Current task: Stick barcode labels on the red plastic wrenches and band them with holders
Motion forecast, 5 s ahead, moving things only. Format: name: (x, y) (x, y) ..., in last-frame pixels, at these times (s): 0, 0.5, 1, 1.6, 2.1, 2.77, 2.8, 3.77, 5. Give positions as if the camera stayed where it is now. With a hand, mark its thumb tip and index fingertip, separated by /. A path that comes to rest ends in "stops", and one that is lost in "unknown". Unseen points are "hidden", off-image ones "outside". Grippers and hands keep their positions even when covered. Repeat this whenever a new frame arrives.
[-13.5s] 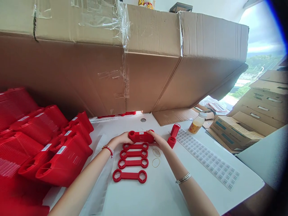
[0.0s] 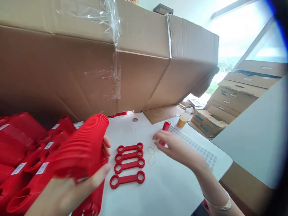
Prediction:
stack of red plastic wrenches: (83, 150) (120, 145) (116, 155) (116, 165) (124, 165) (122, 154) (122, 154) (120, 152) outside
yellow rubber band: (152, 160) (147, 153) (142, 146) (132, 152) (123, 158) hidden hidden (132, 130) outside
left hand: (111, 159)/(107, 140) (120, 155)/(113, 150) (129, 148)/(124, 146) (129, 162)/(124, 160) (119, 191)/(129, 160) (134, 148)/(135, 142) (134, 146)/(135, 141) unknown

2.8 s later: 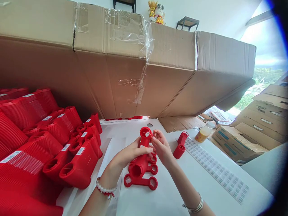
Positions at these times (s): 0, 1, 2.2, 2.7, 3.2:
stack of red plastic wrenches: (141, 154) (140, 150) (94, 215) (63, 175) (103, 177)
yellow rubber band: hidden (154, 133) (99, 215) (107, 194) (115, 176)
right hand: (152, 137)/(152, 133) (145, 133)/(147, 132) outside (70, 175)/(64, 178) (86, 178)/(62, 177)

